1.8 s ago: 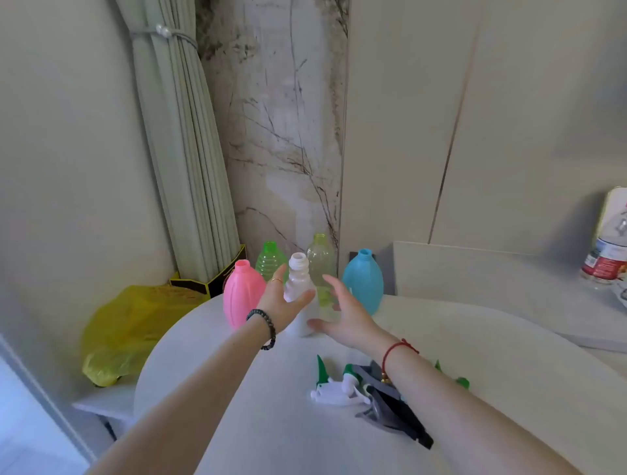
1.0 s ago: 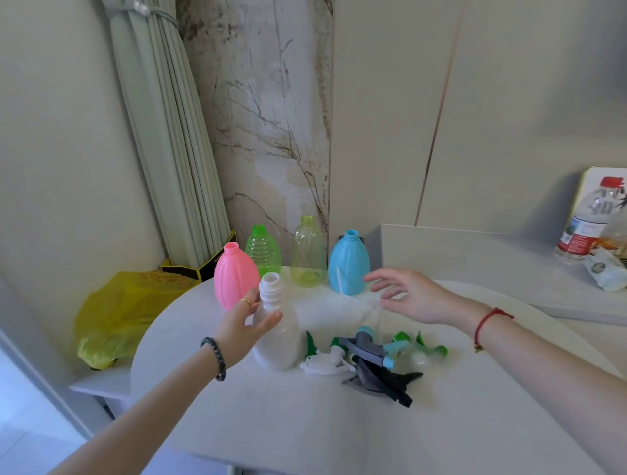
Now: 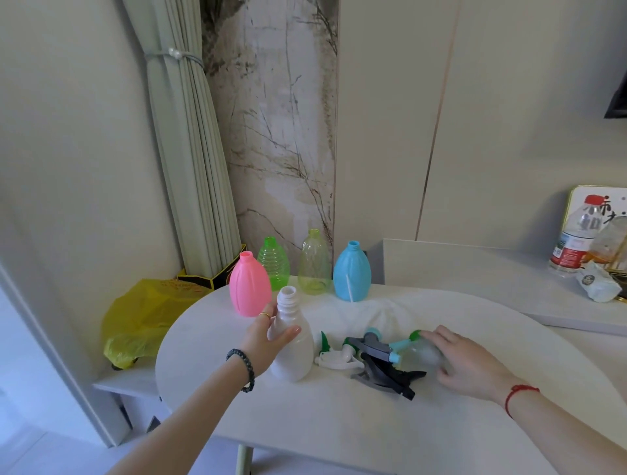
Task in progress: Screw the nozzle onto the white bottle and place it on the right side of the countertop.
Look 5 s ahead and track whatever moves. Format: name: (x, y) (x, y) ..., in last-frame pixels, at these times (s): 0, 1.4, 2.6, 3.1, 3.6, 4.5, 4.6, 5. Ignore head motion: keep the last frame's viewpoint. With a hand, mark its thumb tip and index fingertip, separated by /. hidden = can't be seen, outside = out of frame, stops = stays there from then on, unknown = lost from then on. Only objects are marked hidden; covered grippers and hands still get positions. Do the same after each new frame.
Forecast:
white plastic bottle: (291, 340) (313, 340) stops
translucent spray nozzle with green collar: (424, 351) (310, 266) (309, 271) (316, 275) stops
left hand: (300, 325)/(288, 297) (322, 322)/(310, 297) stops
right hand: (435, 365)/(414, 329) (311, 271)/(308, 260) (305, 272)/(287, 260) (324, 278)/(300, 264) (302, 294)/(314, 257) (307, 294)/(326, 252) stops

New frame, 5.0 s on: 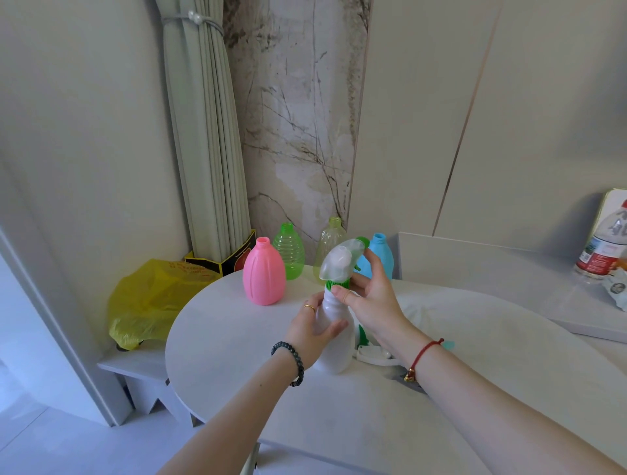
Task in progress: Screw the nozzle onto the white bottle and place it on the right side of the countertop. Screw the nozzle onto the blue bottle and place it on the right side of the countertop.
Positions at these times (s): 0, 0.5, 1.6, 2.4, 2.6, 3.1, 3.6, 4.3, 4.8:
white plastic bottle: (335, 336) (334, 337) (540, 264) (532, 281) stops
translucent spray nozzle with green collar: (341, 261) (339, 263) (542, 205) (553, 231) stops
blue plastic bottle: (379, 258) (379, 258) (379, 258) (379, 258) (379, 258) (382, 260) (381, 252) (345, 350) (351, 345)
gray and blue spray nozzle: (446, 346) (446, 346) (446, 346) (446, 346) (446, 346) (446, 346) (446, 346) (409, 346) (437, 308)
left hand: (346, 317)/(332, 290) (344, 317)/(330, 290) (529, 263)/(516, 241) (457, 263)/(449, 237) (401, 249)/(378, 223) (393, 255)/(373, 234) (395, 252)/(382, 215) (356, 345)/(340, 305) (364, 338)/(348, 301)
right hand: (328, 289)/(355, 247) (330, 294)/(347, 259) (505, 280)/(534, 249) (501, 297)/(533, 264) (418, 273)/(431, 246) (392, 267)/(392, 241) (389, 262)/(393, 225) (408, 350)/(394, 319) (428, 305)/(418, 291)

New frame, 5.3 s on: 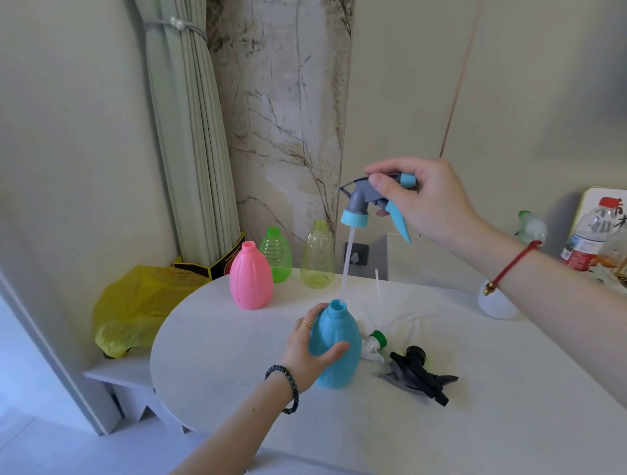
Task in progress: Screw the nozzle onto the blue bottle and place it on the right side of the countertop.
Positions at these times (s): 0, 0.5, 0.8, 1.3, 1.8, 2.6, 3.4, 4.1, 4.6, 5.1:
gray and blue spray nozzle: (375, 194) (350, 279) (347, 288) (347, 295) (335, 290) (344, 289) (340, 287) (337, 283) (342, 288) (340, 281)
right hand: (370, 177)/(362, 171) (344, 281)/(337, 269) (352, 296)/(349, 297) (333, 295)/(352, 300) (341, 291)/(343, 292) (347, 272)/(340, 281) (342, 289)/(337, 282) (342, 271)/(319, 259) (344, 288)/(337, 275) (345, 363)/(357, 305)

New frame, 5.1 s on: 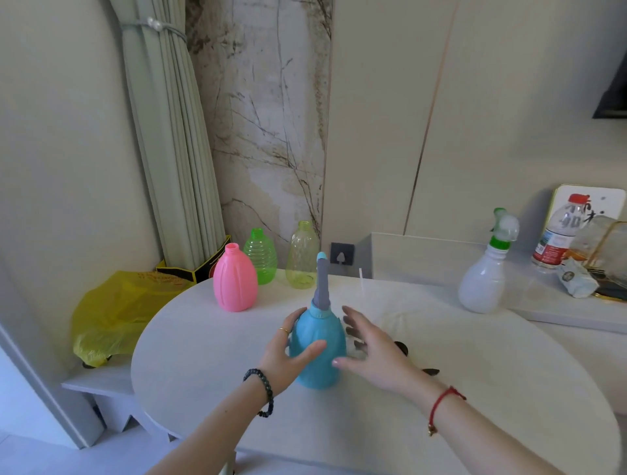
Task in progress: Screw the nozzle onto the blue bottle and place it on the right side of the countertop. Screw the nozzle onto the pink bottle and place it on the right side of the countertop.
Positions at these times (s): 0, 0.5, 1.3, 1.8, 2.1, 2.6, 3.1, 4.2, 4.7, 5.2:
blue plastic bottle: (318, 348) (451, 286) (507, 328) stops
gray and blue spray nozzle: (322, 280) (474, 226) (532, 264) stops
pink plastic bottle: (235, 279) (235, 279) (235, 279) (235, 279) (237, 278) (287, 327) (320, 344) stops
black spray nozzle: (411, 360) (411, 360) (411, 360) (411, 360) (411, 360) (411, 360) (396, 364) (382, 227) (323, 282) (332, 294)
left hand: (326, 341)/(312, 307) (470, 287)/(447, 249) (469, 313)/(450, 288) (253, 262)/(223, 234) (246, 273)/(226, 253) (294, 325)/(280, 289) (328, 342)/(314, 304) stops
right hand: (328, 361)/(339, 304) (440, 303)/(470, 258) (520, 323)/(565, 298) (288, 291)/(300, 248) (234, 300)/(249, 259) (292, 344)/(297, 295) (376, 354)/(369, 318) (359, 228)/(358, 225) (320, 285)/(299, 280) (309, 295)/(320, 285)

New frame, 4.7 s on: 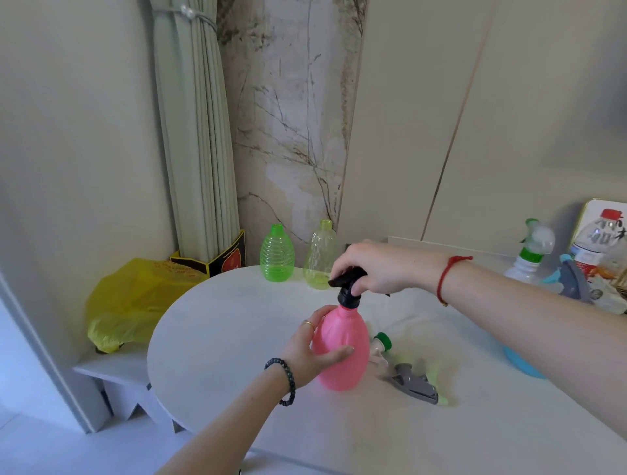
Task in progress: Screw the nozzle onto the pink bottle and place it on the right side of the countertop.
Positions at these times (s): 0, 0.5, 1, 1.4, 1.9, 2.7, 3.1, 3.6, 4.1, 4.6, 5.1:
pink plastic bottle: (342, 349) (342, 350) (341, 349) (342, 349) (343, 348) (343, 350) (346, 354) (361, 364) (532, 358) (598, 420) (597, 419)
black spray nozzle: (351, 283) (359, 296) (355, 298) (348, 284) (362, 300) (335, 293) (342, 292) (369, 295) (569, 280) outside outside
left hand: (354, 346)/(338, 306) (355, 345)/(339, 304) (354, 346)/(340, 306) (356, 346)/(340, 306) (356, 346)/(339, 305) (354, 347)/(337, 305) (353, 348)/(341, 306) (360, 375)/(344, 332) (536, 371)/(518, 318) (600, 430)/(565, 371) (391, 280)/(377, 255)
right hand: (350, 286)/(327, 279) (337, 296)/(348, 286) (358, 285)/(346, 292) (337, 275)/(356, 291) (338, 287)/(364, 295) (341, 290)/(362, 288) (343, 288)/(362, 293) (367, 381)/(378, 325) (523, 390)/(571, 326) (588, 453)/outside (506, 322)/(531, 285)

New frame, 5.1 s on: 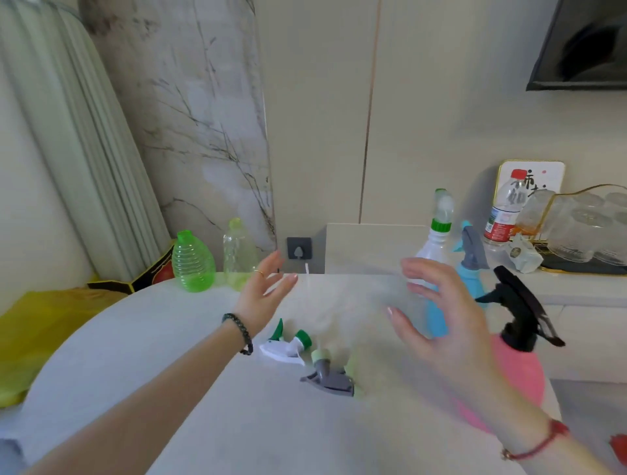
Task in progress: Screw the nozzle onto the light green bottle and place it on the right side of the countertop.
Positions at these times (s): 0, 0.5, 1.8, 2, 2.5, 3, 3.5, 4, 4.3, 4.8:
light green translucent bottle: (240, 255) (240, 255) (226, 360) (226, 361) (223, 362) (224, 361) (222, 362) (220, 365) (221, 365) (226, 364)
gray and pale green spray nozzle: (331, 378) (331, 378) (342, 308) (319, 205) (252, 175) (259, 130) (229, 270) (227, 281) (230, 283) (228, 287)
left hand: (294, 275)/(281, 250) (246, 246)/(221, 231) (226, 353)/(221, 310) (226, 352)/(220, 310) (227, 352)/(216, 312) (225, 354)/(219, 312) (226, 354)/(218, 313) (226, 354)/(218, 315) (227, 353)/(217, 315) (234, 347)/(214, 315)
right hand: (384, 307)/(395, 266) (236, 263)/(261, 227) (328, 308)/(326, 289) (291, 218)/(288, 203) (222, 191)/(228, 190) (227, 146)/(238, 154) (206, 286)/(213, 282) (216, 298)/(213, 295) (215, 296)/(227, 294) (216, 307)/(218, 298)

